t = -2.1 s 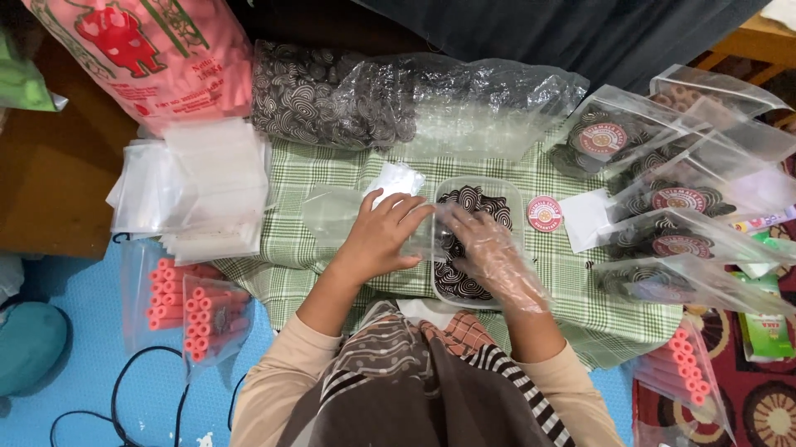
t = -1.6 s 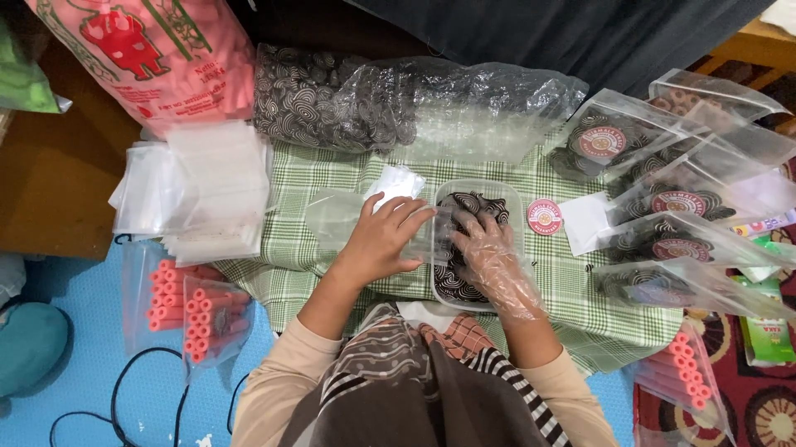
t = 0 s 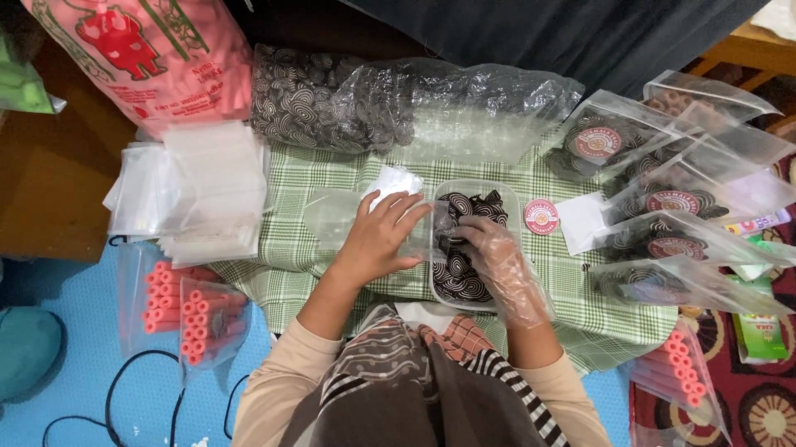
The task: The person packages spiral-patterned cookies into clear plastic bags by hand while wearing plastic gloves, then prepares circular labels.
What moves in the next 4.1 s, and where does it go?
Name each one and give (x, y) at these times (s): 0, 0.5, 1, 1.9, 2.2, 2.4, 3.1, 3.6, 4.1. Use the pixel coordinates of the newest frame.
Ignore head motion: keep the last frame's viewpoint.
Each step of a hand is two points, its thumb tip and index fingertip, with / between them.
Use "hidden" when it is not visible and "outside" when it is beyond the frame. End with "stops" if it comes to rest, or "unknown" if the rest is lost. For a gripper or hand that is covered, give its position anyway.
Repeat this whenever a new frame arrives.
small clear plastic bag: (378, 223) (377, 224) (392, 229) (397, 236) (396, 236) (384, 231) (385, 232) (385, 231) (394, 235)
handful of spiral cookies: (463, 238) (472, 252) (465, 249) (445, 236) (430, 241) hidden hidden hidden hidden
handful of spiral cookies: hidden hidden hidden hidden hidden hidden hidden (474, 242) (455, 246)
left hand: (416, 262)/(431, 206) (417, 260)/(431, 205) (427, 269)/(448, 216) (438, 274)/(443, 210) (434, 273)/(441, 210) (426, 267)/(431, 204) (425, 267)/(434, 209) (425, 266)/(434, 208) (433, 276)/(442, 213)
right hand: (463, 238)/(455, 232) (476, 259)/(475, 247) (466, 256)/(463, 241) (435, 249)/(431, 228) (454, 247)/(446, 227) (481, 244)/(480, 232) (482, 265)/(457, 232) (476, 251)/(468, 234) (451, 257)/(452, 241)

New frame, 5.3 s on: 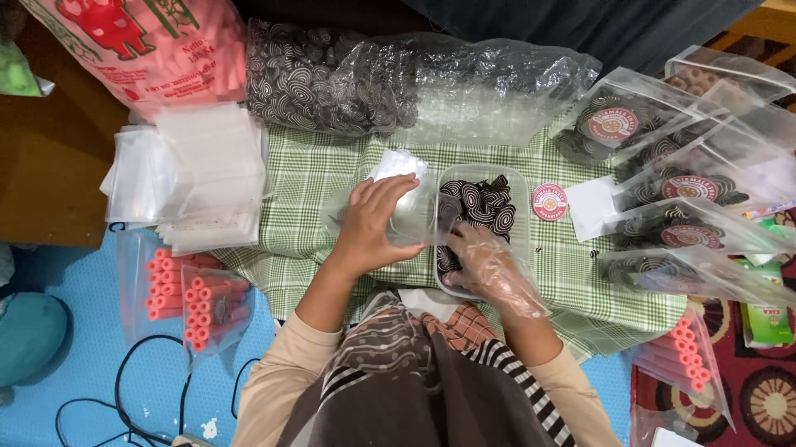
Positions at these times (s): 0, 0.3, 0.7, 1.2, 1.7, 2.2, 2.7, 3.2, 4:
handful of spiral cookies: hidden hidden hidden (454, 244) (469, 246) (503, 210) (462, 231) (437, 230) hidden
left hand: (423, 248)/(419, 184) (425, 252)/(427, 190) (424, 256)/(430, 194) (425, 259)/(434, 198) (424, 259)/(435, 198) (439, 260)/(446, 194) (439, 260)/(444, 194) (437, 264)/(448, 200) (420, 259)/(429, 199)
right hand: (447, 280)/(443, 241) (438, 266)/(446, 227) (442, 261)/(447, 236) (437, 258)/(435, 237) (457, 259)/(450, 245) (494, 220)/(508, 209) (457, 242)/(463, 231) (461, 240)/(449, 226) (443, 287)/(438, 244)

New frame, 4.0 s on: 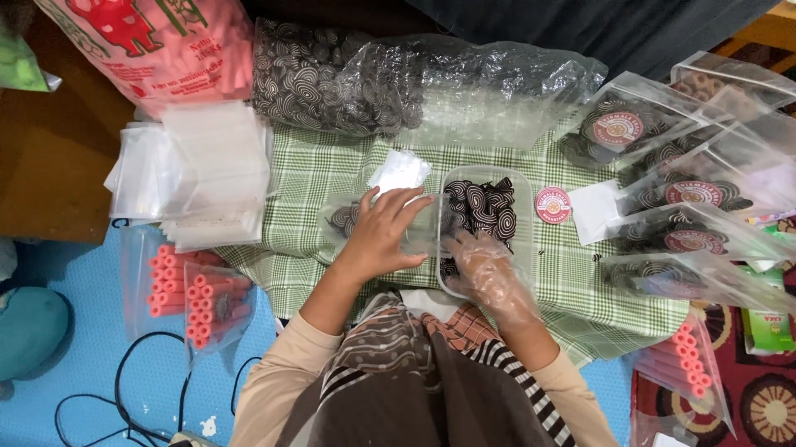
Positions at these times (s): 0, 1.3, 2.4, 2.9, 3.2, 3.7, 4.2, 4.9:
small clear plastic bag: (391, 223) (391, 224) (408, 225) (406, 225) (395, 224) stops
handful of spiral cookies: hidden (455, 255) (467, 227) (448, 226) hidden hidden hidden hidden
left hand: (423, 260)/(433, 200) (423, 260)/(433, 201) (445, 260)/(452, 195) (443, 263)/(454, 199) (427, 262)/(440, 204) (427, 262)/(445, 209) stops
right hand: (446, 288)/(441, 246) (447, 276)/(452, 267) (467, 246)/(466, 235) (482, 239)/(470, 234) (450, 268)/(450, 250) (435, 266)/(439, 247) (435, 272)/(448, 258) (445, 272)/(449, 255)

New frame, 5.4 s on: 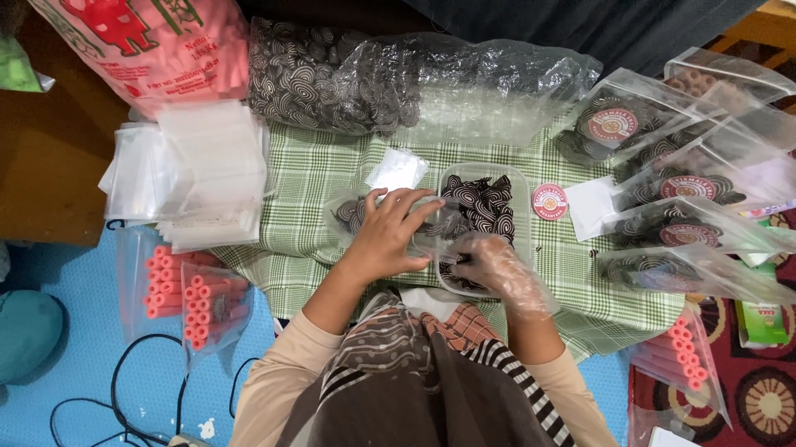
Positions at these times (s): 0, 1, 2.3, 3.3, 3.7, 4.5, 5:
handful of spiral cookies: (459, 256) (455, 226) hidden hidden hidden hidden hidden
handful of spiral cookies: hidden hidden hidden hidden (456, 265) (518, 210) (472, 222)
left hand: (425, 259)/(442, 204) (431, 260)/(445, 199) (429, 259)/(446, 200) (428, 259)/(445, 200) (428, 258)/(445, 200) (432, 256)/(445, 194) (442, 255)/(445, 191)
right hand: (448, 275)/(444, 257) (445, 240)/(445, 214) (452, 275)/(452, 257) (447, 281)/(458, 257) (438, 279)/(442, 258) (490, 230)/(506, 209) (458, 240)/(469, 226)

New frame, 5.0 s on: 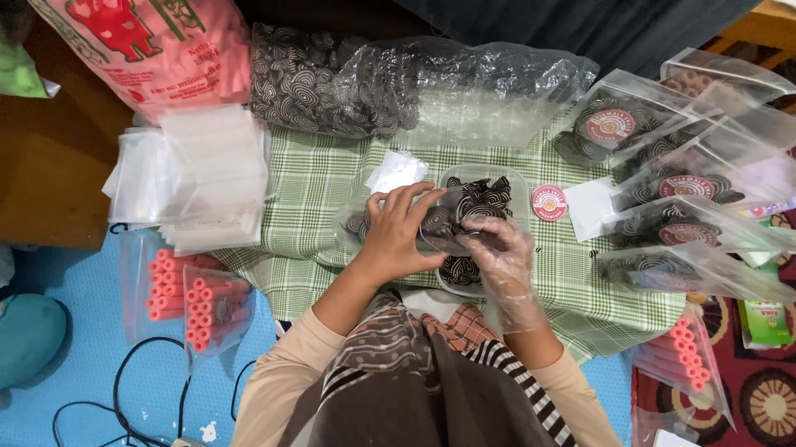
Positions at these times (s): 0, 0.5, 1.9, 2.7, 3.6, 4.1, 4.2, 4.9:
small clear plastic bag: (408, 223) (408, 225) (390, 221) (390, 223) (398, 226) (396, 225) stops
handful of spiral cookies: (470, 221) (446, 224) hidden hidden hidden hidden hidden hidden
handful of spiral cookies: hidden hidden hidden (482, 238) (464, 234) (432, 227) hidden hidden
left hand: (442, 255)/(443, 191) (441, 259)/(446, 194) (419, 258)/(431, 196) (419, 261)/(432, 194) (431, 264)/(446, 198) (433, 258)/(440, 190) (430, 258)/(439, 191) (423, 258)/(432, 191)
right hand: (457, 239)/(468, 225) (476, 233)/(460, 218) (483, 254)/(464, 210) (469, 248)/(469, 245) (446, 239)/(447, 220) (445, 233)/(447, 209) (463, 228)/(466, 212) (470, 254)/(451, 231)

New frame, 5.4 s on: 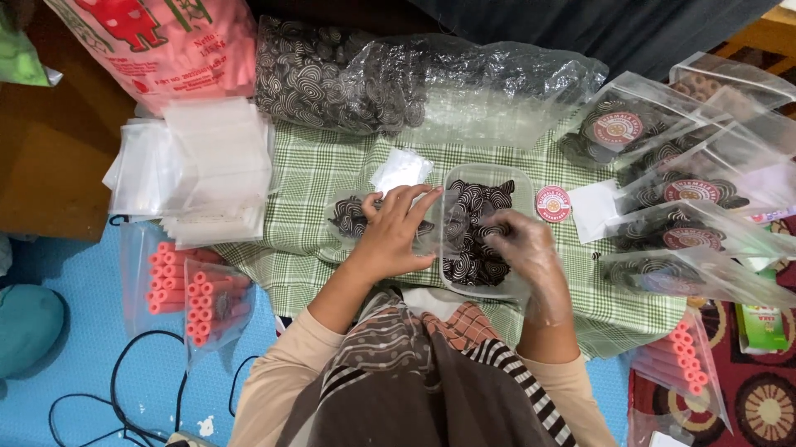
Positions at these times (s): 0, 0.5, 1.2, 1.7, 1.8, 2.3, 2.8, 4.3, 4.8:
small clear plastic bag: (397, 221) (400, 223) (403, 220) (413, 214) (415, 213) (428, 207) (439, 197) (402, 176) (408, 172)
clear plastic tub of spiral cookies: (488, 231) (488, 231) (488, 231) (508, 213) (528, 202) stops
handful of spiral cookies: (493, 231) (519, 192) (444, 220) (445, 210) (446, 209) (457, 197) hidden hidden hidden
left hand: (428, 258)/(441, 192) (436, 255)/(444, 189) (431, 250)/(429, 180) (434, 249)/(426, 179) (434, 248)/(427, 180) (454, 235)/(432, 168) (447, 221)/(389, 143) (433, 224)/(407, 184) (432, 224)/(409, 184)
right hand: (480, 244)/(482, 224) (503, 215)/(521, 202) (508, 220)/(511, 211) (544, 235)/(549, 218) (565, 226)/(569, 214) (565, 221)/(578, 203) (439, 229)/(441, 217) (444, 217)/(437, 211) (447, 225)/(447, 228)

